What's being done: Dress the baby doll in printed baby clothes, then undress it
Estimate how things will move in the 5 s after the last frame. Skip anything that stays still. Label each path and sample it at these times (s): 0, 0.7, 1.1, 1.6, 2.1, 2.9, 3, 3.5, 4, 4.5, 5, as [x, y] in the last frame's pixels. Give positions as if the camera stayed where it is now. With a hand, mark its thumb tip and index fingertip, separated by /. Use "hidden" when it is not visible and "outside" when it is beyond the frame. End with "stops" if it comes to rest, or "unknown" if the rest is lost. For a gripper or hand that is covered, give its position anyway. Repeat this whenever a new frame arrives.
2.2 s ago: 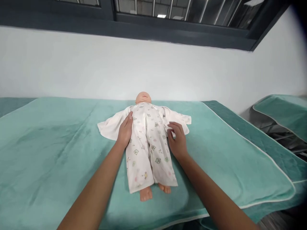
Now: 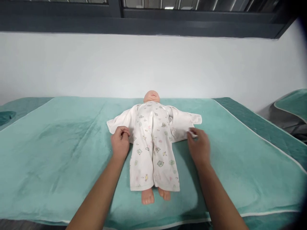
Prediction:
left hand: [125, 135]/[129, 132] [117, 128]/[113, 123] [117, 130]/[113, 125] [123, 129]/[123, 126] [149, 120]/[156, 118] [135, 116]/[138, 120] [139, 108]/[141, 108] [146, 97]/[149, 97] [149, 101]/[151, 103] [152, 97]/[152, 99] [153, 98]/[152, 99]
right hand: [188, 133]/[188, 131] [169, 119]/[170, 120] [169, 140]/[166, 136] [162, 134]/[166, 140] [150, 110]/[148, 102] [161, 107]/[157, 107] [159, 105]/[160, 106] [154, 104]/[157, 108] [153, 98]/[153, 101] [155, 99]/[153, 98] [152, 102]/[152, 100]

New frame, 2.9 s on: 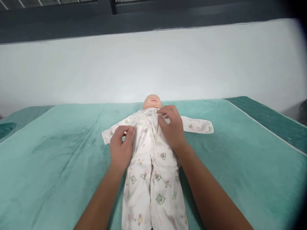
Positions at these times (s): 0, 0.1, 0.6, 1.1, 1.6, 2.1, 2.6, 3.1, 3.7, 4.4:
left hand: [131, 130]/[135, 133] [136, 119]/[140, 118] [144, 105]/[149, 104] [149, 108]/[151, 110] [152, 105]/[151, 106] [153, 106]/[152, 106] [153, 108]/[150, 104] [149, 109]/[151, 107] [149, 111]/[154, 109] [150, 115]/[150, 118]
right hand: [162, 118]/[157, 117] [160, 115]/[161, 116] [155, 113]/[159, 118] [153, 106]/[153, 109] [155, 107]/[154, 105] [152, 110]/[152, 108] [150, 113]/[150, 106] [157, 109]/[156, 106] [156, 113]/[151, 112] [155, 119]/[157, 122]

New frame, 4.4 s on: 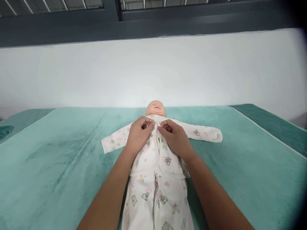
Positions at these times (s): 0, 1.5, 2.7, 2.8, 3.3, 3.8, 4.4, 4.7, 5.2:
left hand: [154, 123]/[154, 126] [156, 124]/[155, 124] [157, 124]/[154, 122] [157, 124]/[154, 122] [157, 125]/[154, 123] [155, 123]/[159, 121] [149, 126]/[161, 115] [149, 124]/[157, 115] [155, 129]/[152, 135]
right hand: [160, 128]/[162, 131] [160, 128]/[160, 124] [160, 128]/[159, 123] [161, 128]/[159, 123] [160, 128]/[160, 123] [163, 124]/[163, 126] [160, 144]/[169, 147] [161, 138]/[166, 145] [161, 133]/[167, 143]

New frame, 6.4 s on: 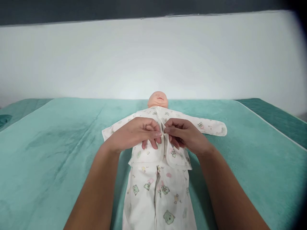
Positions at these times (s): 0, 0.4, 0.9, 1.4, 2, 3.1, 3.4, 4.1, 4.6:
left hand: [164, 134]/[160, 138] [163, 133]/[160, 139] [164, 130]/[160, 140] [167, 134]/[161, 142] [165, 141]/[156, 149] [160, 135]/[160, 128] [160, 134]/[160, 133] [156, 121]/[160, 121] [156, 118]/[158, 119]
right hand: [164, 129]/[168, 135] [164, 130]/[170, 138] [163, 135]/[165, 134] [161, 140]/[165, 134] [164, 132]/[163, 132] [164, 132]/[163, 132] [165, 131]/[165, 132] [169, 119]/[170, 121] [169, 119]/[167, 119]

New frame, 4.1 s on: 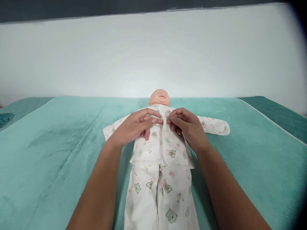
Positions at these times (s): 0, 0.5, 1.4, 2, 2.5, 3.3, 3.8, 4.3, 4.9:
left hand: [157, 119]/[161, 119] [158, 116]/[159, 117] [158, 112]/[164, 105] [157, 112]/[162, 106] [135, 126]/[136, 115] [102, 132]/[101, 124] [99, 130]/[104, 127] [98, 150]/[102, 143] outside
right hand: [171, 117]/[172, 119] [171, 117]/[169, 116] [169, 114]/[162, 109] [165, 111]/[159, 107] [183, 120]/[182, 113] [221, 129]/[218, 125] [227, 129]/[220, 126] [208, 205]/[203, 186] outside

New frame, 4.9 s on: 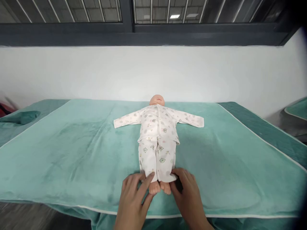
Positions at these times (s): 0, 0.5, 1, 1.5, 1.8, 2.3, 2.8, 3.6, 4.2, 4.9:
left hand: [151, 191]/[154, 173] [149, 192]/[154, 184] [148, 190]/[157, 184] [145, 191]/[153, 185] [135, 151]/[136, 147] [139, 141]/[141, 140] unknown
right hand: [174, 178]/[172, 175] [182, 193]/[178, 189] [172, 185]/[168, 181] [182, 195]/[176, 195] [190, 164]/[190, 157] [180, 137]/[176, 140] [173, 122]/[168, 122] [174, 128]/[177, 124] [171, 136]/[170, 134] [183, 128]/[181, 125]

